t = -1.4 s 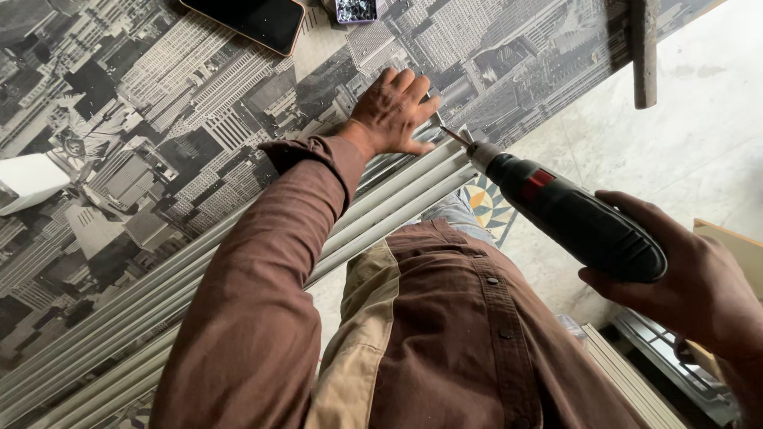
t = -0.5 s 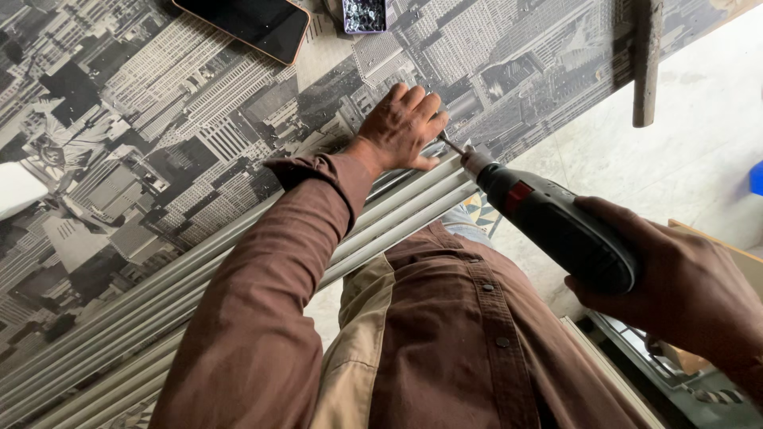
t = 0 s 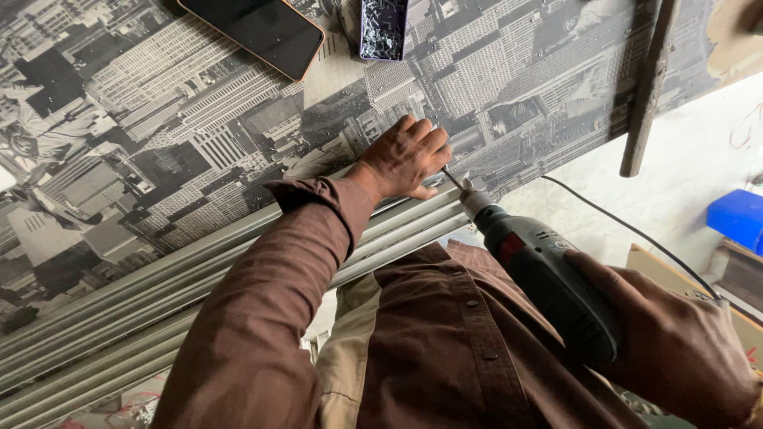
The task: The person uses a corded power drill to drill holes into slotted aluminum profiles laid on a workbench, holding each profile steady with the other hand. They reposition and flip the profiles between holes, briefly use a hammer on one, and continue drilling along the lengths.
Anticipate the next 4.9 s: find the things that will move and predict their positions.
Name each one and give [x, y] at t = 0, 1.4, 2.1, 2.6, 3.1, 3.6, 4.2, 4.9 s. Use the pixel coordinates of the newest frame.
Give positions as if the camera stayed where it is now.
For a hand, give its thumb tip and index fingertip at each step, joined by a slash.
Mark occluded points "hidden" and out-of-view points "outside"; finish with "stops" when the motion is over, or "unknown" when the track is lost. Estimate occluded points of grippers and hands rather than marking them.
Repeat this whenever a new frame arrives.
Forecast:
dark green corded power drill: [536, 272] [543, 267] [528, 269] [601, 304] [601, 311] [618, 299] [635, 301] [609, 299]
silver slotted aluminum profile: [191, 276] [206, 269] [192, 276] [201, 267] stops
left hand: [432, 193]/[439, 149] [433, 191]/[443, 150] [428, 193]/[439, 148] [343, 111]/[343, 116] [393, 196]/[399, 188] [430, 205]/[433, 195] [462, 209]/[468, 199] [446, 196]/[451, 197]
right hand: [575, 339]/[573, 251] [607, 328]/[580, 252] [563, 329]/[550, 245] [601, 366]/[636, 299] [611, 371]/[621, 302] [641, 357]/[642, 285] [668, 362]/[655, 282] [637, 356]/[638, 283]

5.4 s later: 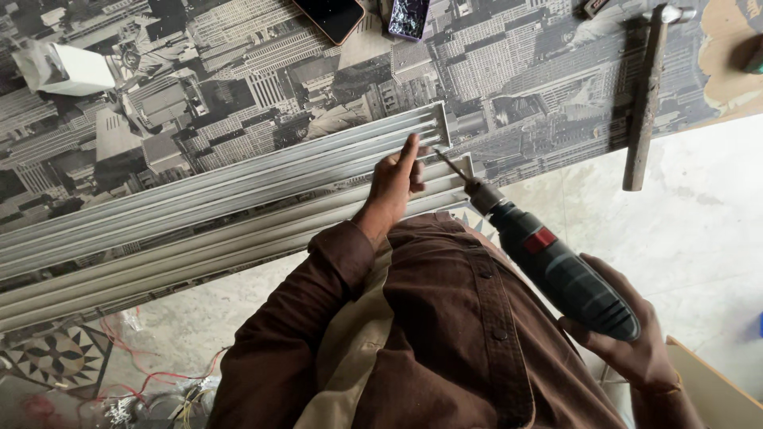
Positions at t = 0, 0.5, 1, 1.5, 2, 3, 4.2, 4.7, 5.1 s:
dark green corded power drill: [554, 265] [579, 219] [549, 194] [519, 159] [509, 162] [494, 117] [590, 260] [612, 312] [612, 214]
silver slotted aluminum profile: [215, 193] [213, 194] [219, 190] [234, 180] [240, 177] [251, 178] [235, 191] stops
left hand: [417, 141]/[424, 156] [406, 159]/[383, 123] [418, 164]/[392, 128] [429, 155]/[402, 120] [428, 153]/[403, 117] [429, 148]/[407, 112] [383, 142]/[391, 134] [432, 199]/[437, 189] [424, 205]/[433, 207]
right hand: [568, 325]/[586, 259] [599, 298]/[633, 228] [587, 284]/[614, 203] [567, 249]/[589, 169] [558, 256]/[585, 170] [566, 178]/[554, 121] [595, 329]/[622, 266] [610, 362]/[620, 299] [608, 232]/[580, 212]

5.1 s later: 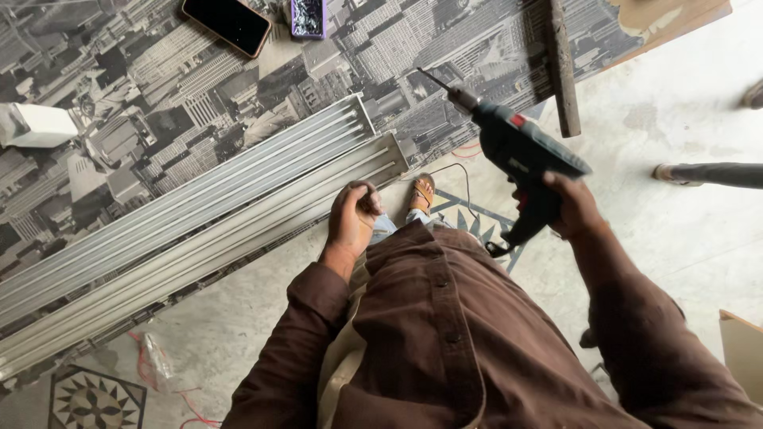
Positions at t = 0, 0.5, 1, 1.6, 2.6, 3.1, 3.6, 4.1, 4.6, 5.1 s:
dark green corded power drill: [525, 149] [493, 39] [492, 42] [492, 42] [492, 42] [492, 42] [496, 30] [532, 41] [533, 147] [527, 193]
wooden-handled hammer: [560, 57] [560, 57] [573, 38] [487, 211] [441, 212] [573, 94] [558, 93] stops
left hand: [361, 187]/[371, 188] [368, 194]/[358, 187] [375, 181]/[357, 156] [377, 183]/[361, 160] [376, 184]/[359, 162] [381, 179]/[360, 155] [354, 200]/[360, 193] [364, 190]/[370, 181] [364, 159]/[371, 149] [344, 170]/[350, 171]
right hand: [548, 177]/[523, 166] [519, 42]/[517, 57] [554, 73]/[563, 71] [481, 212]/[481, 177] [439, 207]/[450, 170] [555, 114]/[571, 78] [531, 46]/[548, 42] [553, 71]/[545, 67] [573, 154]/[542, 134] [580, 227]/[557, 181]

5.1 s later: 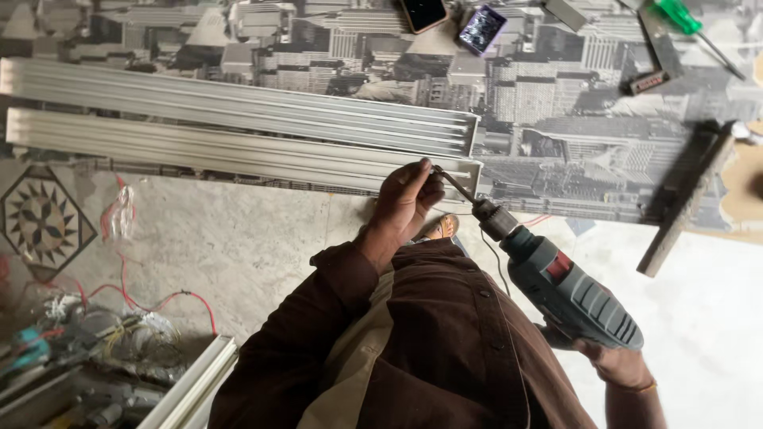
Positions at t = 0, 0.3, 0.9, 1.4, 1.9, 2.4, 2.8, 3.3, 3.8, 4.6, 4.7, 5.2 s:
dark green corded power drill: [563, 286] [560, 299] [535, 290] [511, 302] [469, 296] [466, 242] [466, 223] [468, 204] [487, 195] [487, 186] [496, 157] [485, 187]
beige slotted aluminum profile: [238, 155] [238, 155] [238, 155] [238, 155] [197, 133] [215, 128] [224, 128] [258, 143] [267, 144] [271, 137] [273, 136] [263, 131]
left hand: [425, 170]/[429, 174] [433, 165]/[439, 172] [437, 168]/[441, 175] [430, 154]/[442, 155] [431, 217]/[465, 182] [434, 213]/[463, 183] [434, 212]/[463, 183] [443, 210]/[466, 184] [445, 210]/[465, 187] [449, 207]/[467, 187] [448, 208]/[467, 188] [447, 211]/[475, 177]
right hand: [580, 343]/[582, 294] [570, 356]/[575, 299] [536, 336]/[540, 282] [488, 362]/[525, 323] [434, 382]/[496, 357] [430, 333]/[494, 312] [431, 327]/[494, 296] [459, 335]/[492, 275] [488, 326]/[498, 264] [493, 309]/[494, 252] [497, 282]/[487, 227] [467, 314]/[509, 250]

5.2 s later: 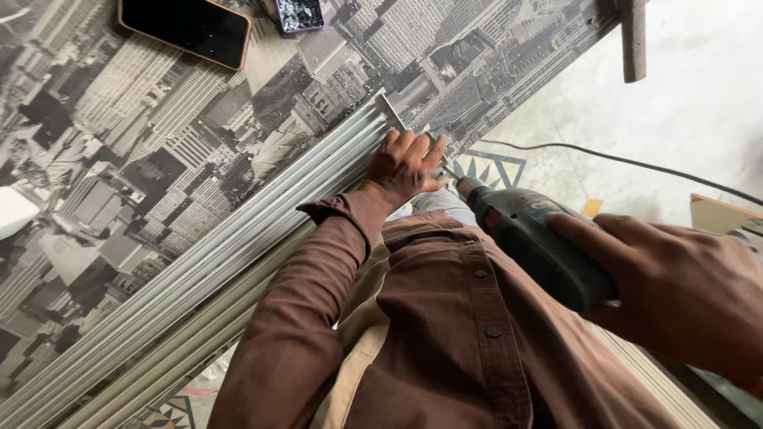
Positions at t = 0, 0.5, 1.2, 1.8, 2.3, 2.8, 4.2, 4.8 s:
dark green corded power drill: [531, 238] [596, 244] [549, 284] [536, 288] [578, 259] [581, 250] [555, 221] [546, 231]
beige slotted aluminum profile: [244, 296] [247, 310] [247, 310] [247, 310] [246, 300] [242, 312] [252, 300] [268, 275]
left hand: [442, 182]/[440, 135] [359, 154]/[361, 157] [388, 172]/[392, 157] [396, 174]/[405, 164] [408, 182]/[391, 159] [410, 187]/[392, 171] [413, 176]/[409, 165] [415, 180]/[414, 163]
right hand: [578, 307]/[558, 213] [615, 309]/[625, 249] [569, 354]/[582, 289] [558, 359]/[572, 290] [592, 332]/[602, 275] [595, 318]/[617, 256] [573, 284]/[596, 209] [606, 284]/[576, 202]

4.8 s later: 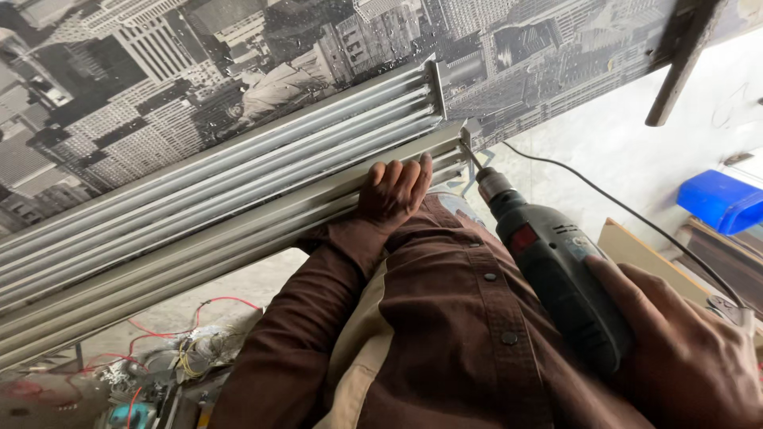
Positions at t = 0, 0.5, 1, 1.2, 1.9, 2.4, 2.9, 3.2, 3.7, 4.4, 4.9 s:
dark green corded power drill: [551, 268] [562, 267] [561, 255] [565, 257] [657, 131] outside outside stops
beige slotted aluminum profile: [232, 242] [249, 236] [251, 230] [246, 233] [217, 262] [225, 294] [225, 294] [241, 297] [228, 285] [90, 347] [53, 311]
left hand: [422, 171]/[427, 153] [417, 173]/[427, 157] [420, 170]/[427, 156] [418, 172]/[426, 158] [435, 173]/[422, 144] outside [330, 106]/[269, 105] [294, 224]/[290, 203] [170, 290]/[165, 247] [71, 284]/[73, 264] [43, 233]/[56, 219]
right hand: [598, 337]/[598, 256] [623, 316]/[610, 249] [594, 328]/[612, 237] [604, 317]/[586, 239] [709, 179]/[665, 166] outside [625, 20]/outside [456, 132]/[467, 122] [554, 64]/[526, 52] [519, 62]/[505, 58] [485, 59]/[481, 54]

